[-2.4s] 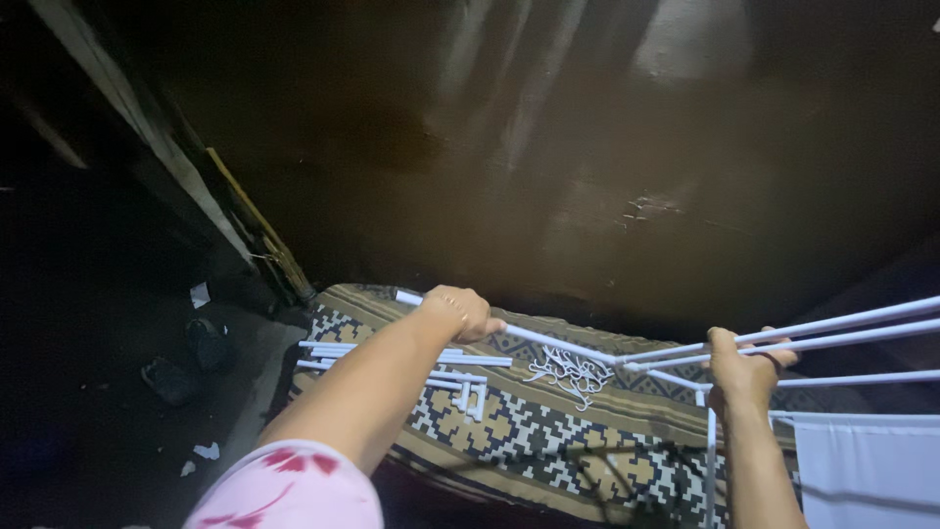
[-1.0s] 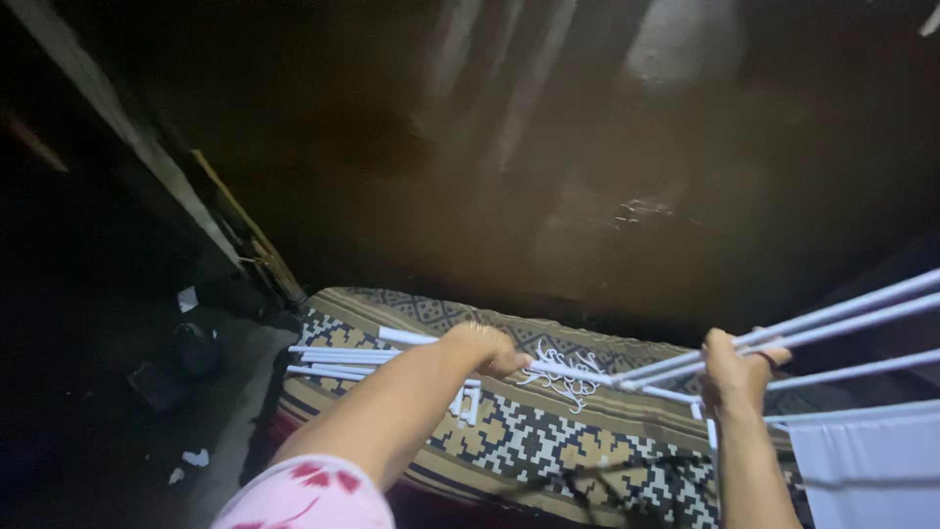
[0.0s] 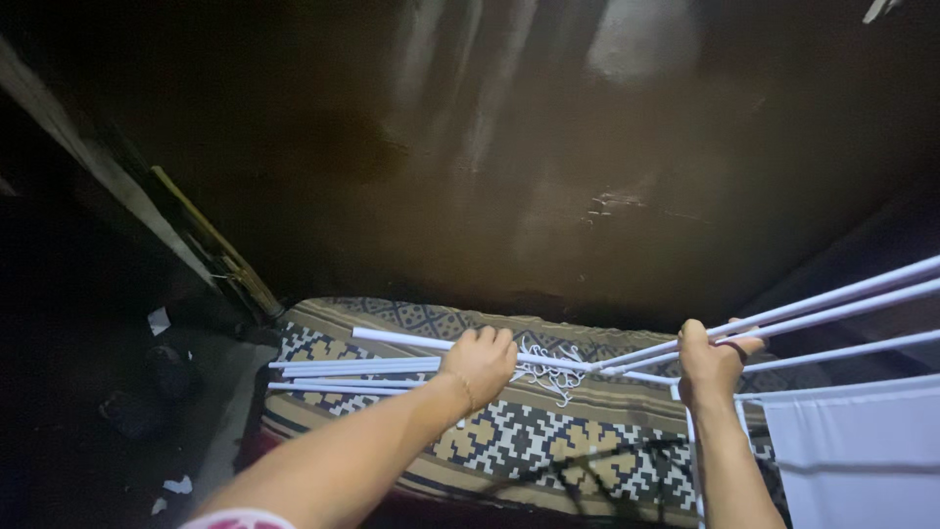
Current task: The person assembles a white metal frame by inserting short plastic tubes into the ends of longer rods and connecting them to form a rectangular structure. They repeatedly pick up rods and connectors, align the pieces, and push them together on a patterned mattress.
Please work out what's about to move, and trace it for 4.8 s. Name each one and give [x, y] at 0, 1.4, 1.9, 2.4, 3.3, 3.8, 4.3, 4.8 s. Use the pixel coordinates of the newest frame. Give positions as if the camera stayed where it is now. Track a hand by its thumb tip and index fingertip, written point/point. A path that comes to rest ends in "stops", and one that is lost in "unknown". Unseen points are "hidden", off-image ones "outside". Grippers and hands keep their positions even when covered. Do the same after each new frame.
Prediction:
white plastic tube: [470, 348] [472, 343] [479, 343] [492, 332] [490, 325] [485, 343] [490, 340] [504, 325]
white rod rack frame with fabric shelves: [801, 370] [812, 382] [822, 393] [831, 389] [810, 379] [805, 385] [803, 381] [815, 382]
left hand: [502, 366]/[499, 355] [533, 354]/[503, 358] [514, 370]/[518, 350] [550, 355]/[525, 348] [516, 345]/[502, 329] [524, 351]/[494, 354] [501, 357]/[497, 350] [513, 344]/[506, 337]
right hand: [692, 327]/[734, 321] [700, 336]/[749, 331] [703, 335]/[749, 345] [638, 348]/[675, 359] [635, 343]/[668, 351] [636, 351]/[674, 359] [639, 352]/[676, 361] [656, 344]/[686, 348]

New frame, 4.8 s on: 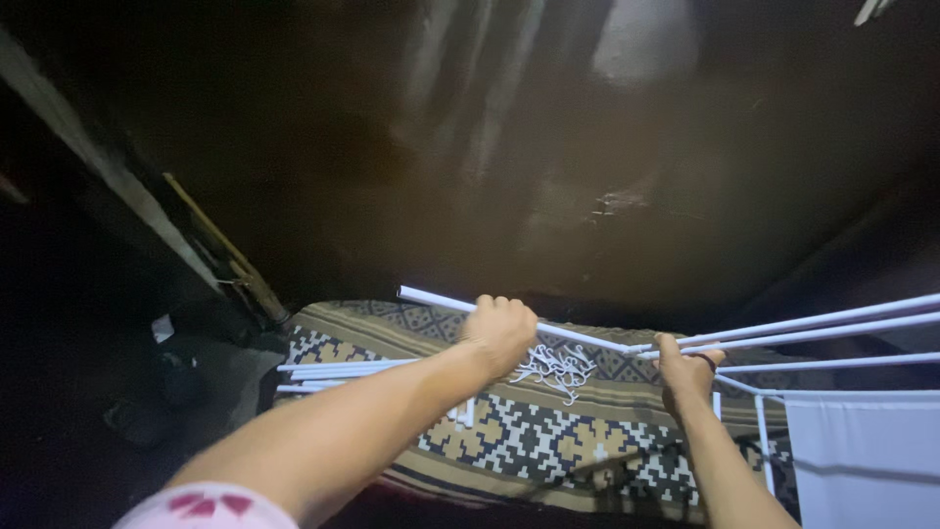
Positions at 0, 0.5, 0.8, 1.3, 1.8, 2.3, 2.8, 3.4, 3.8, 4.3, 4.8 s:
white plastic tube: [511, 320] [492, 338] [480, 342] [464, 347] [457, 354] [459, 312] [450, 311] [421, 318] [413, 324] [415, 315] [413, 316]
white rod rack frame with fabric shelves: [815, 370] [807, 372] [794, 374] [785, 373] [779, 366] [779, 356] [772, 359] [757, 351] [768, 358] [765, 354] [761, 348]
left hand: [521, 339]/[513, 332] [514, 345]/[494, 339] [489, 356]/[483, 349] [480, 358]/[481, 349] [488, 356]/[466, 369] [486, 322]/[466, 325] [466, 323]/[458, 314] [471, 346]/[474, 336] [522, 348]/[511, 346] [504, 339]/[498, 336] [506, 345]/[480, 339]
right hand: [659, 338]/[688, 341] [640, 347]/[678, 355] [627, 347]/[662, 357] [610, 349]/[643, 359] [605, 349]/[639, 354] [608, 332]/[643, 335] [594, 324]/[631, 328] [569, 330]/[606, 328] [573, 334]/[609, 337] [576, 327]/[610, 328] [574, 326]/[609, 325]

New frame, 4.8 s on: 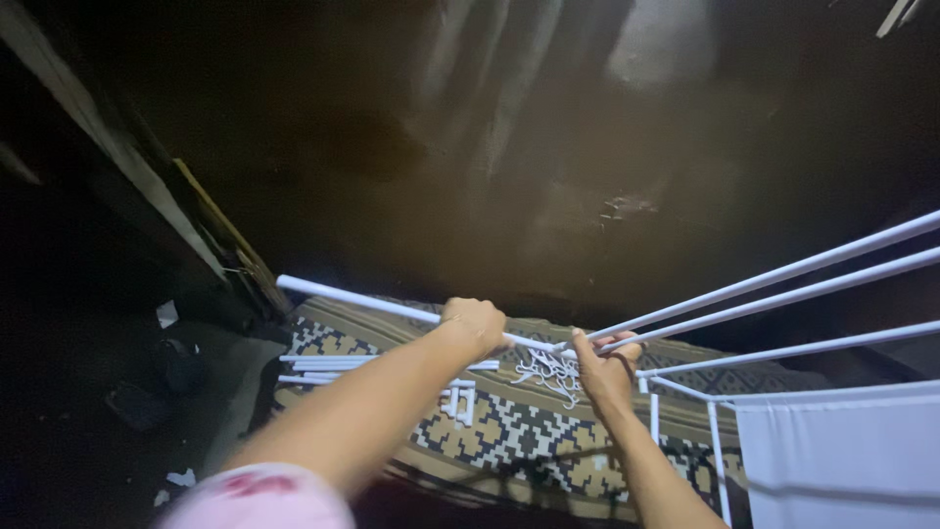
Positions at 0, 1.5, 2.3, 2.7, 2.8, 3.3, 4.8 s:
white plastic tube: [419, 314] [423, 296] [408, 321] [403, 342] [398, 347] [396, 345] [404, 365]
white rod rack frame with fabric shelves: [770, 363] [754, 362] [736, 379] [740, 379] [740, 381] [747, 382] [617, 395]
left hand: [510, 348]/[484, 341] [433, 302]/[422, 289] [443, 336]/[446, 329] [442, 339]/[429, 359] [446, 344]/[430, 367] [409, 358]/[413, 349] [408, 371]/[408, 372]
right hand: [579, 332]/[615, 332] [579, 322]/[614, 324] [572, 340]/[610, 347] [566, 347]/[606, 352] [565, 346]/[605, 356] [565, 338]/[602, 349] [535, 356]/[581, 354]

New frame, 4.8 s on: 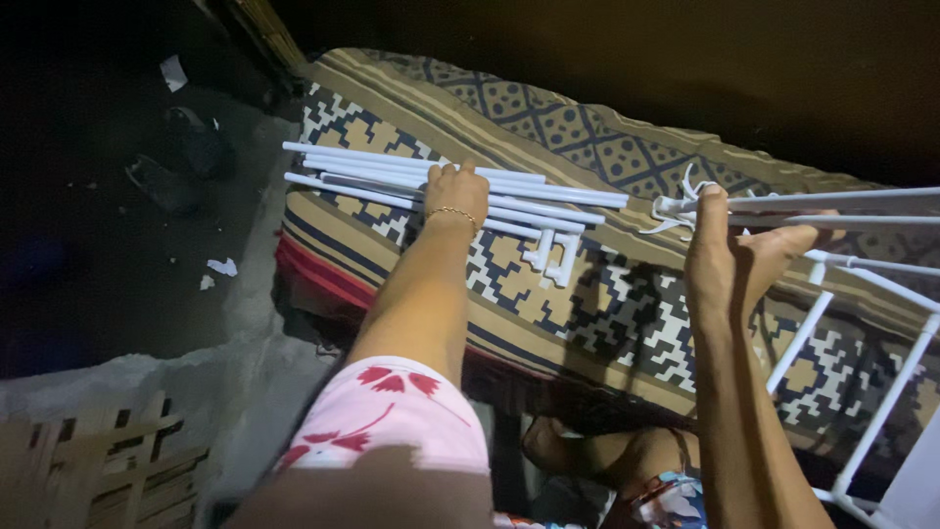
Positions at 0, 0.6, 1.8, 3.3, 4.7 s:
white plastic tube: [467, 181] [467, 183] [462, 234] stops
white rod rack frame with fabric shelves: [889, 301] [881, 290] hidden outside outside
left hand: [472, 190]/[472, 192] [477, 193]/[479, 192] outside [561, 251]/[520, 248] outside
right hand: [715, 199]/[813, 207] [709, 202]/[818, 206] outside unknown

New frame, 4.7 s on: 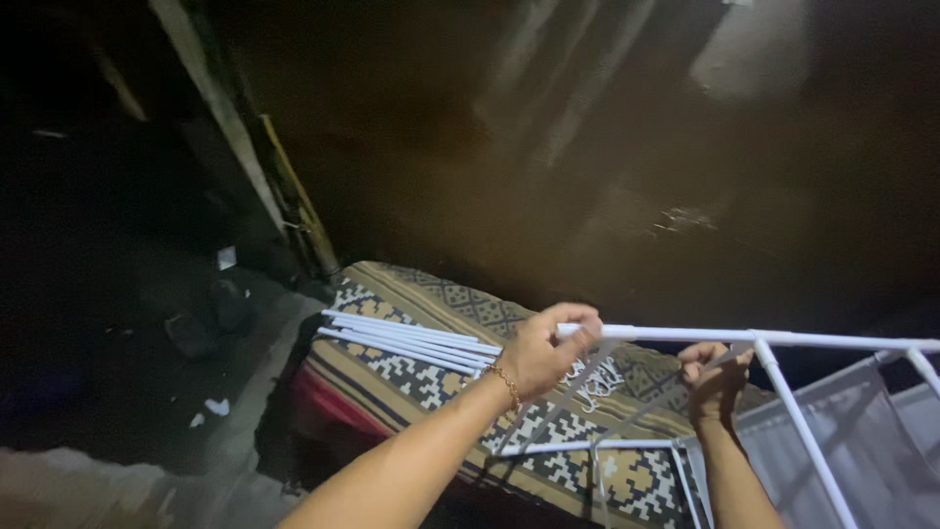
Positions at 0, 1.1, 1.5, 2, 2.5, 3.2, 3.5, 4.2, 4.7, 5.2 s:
white rod rack frame with fabric shelves: [786, 411] [795, 438] [793, 438] [795, 441] [795, 422] [802, 429] [797, 423] [797, 417] [798, 427] [805, 422]
left hand: [596, 338]/[587, 329] [621, 366]/[621, 351] [629, 368]/[627, 359] [620, 368]/[618, 368] [613, 341]/[612, 313] [609, 355]/[616, 342] [589, 355]/[602, 341] [590, 364]/[597, 352] [592, 365]/[595, 354] [586, 367]/[582, 357]
right hand: [758, 348]/[693, 359] [613, 354]/[598, 336] [578, 371]/[579, 360] [575, 362]/[574, 360] [604, 357]/[576, 358] [567, 350]/[560, 323] [584, 358]/[569, 330] [551, 354]/[562, 337] [551, 359]/[566, 339] [570, 351]/[578, 340]

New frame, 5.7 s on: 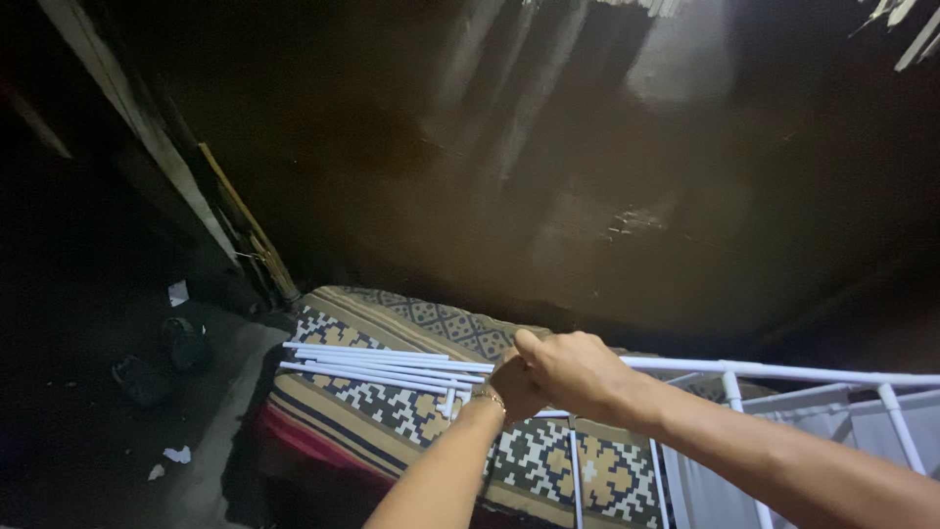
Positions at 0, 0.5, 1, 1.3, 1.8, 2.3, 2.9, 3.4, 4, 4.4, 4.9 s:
white rod rack frame with fabric shelves: [761, 411] [772, 417] [766, 424] [769, 428] [770, 450] [761, 440] [751, 430] [748, 427] [756, 457] [736, 518] outside
left hand: [563, 387]/[561, 372] [567, 371]/[566, 366] [576, 370]/[564, 370] [582, 370]/[559, 352] [585, 396]/[585, 379] [597, 390]/[589, 378] [596, 403]/[593, 390] [601, 380]/[599, 377] [606, 376]/[602, 367] [585, 462]/[577, 447] [583, 463]/[575, 408]
right hand: [530, 371]/[537, 354] [533, 363]/[545, 351] [633, 324]/[624, 320] [613, 355]/[615, 339] [717, 382]/[691, 385] [648, 406]/[634, 410] [559, 368]/[557, 375] [556, 363]/[547, 352] [554, 380]/[549, 386] [543, 417]/[545, 418] [533, 423]/[541, 420]

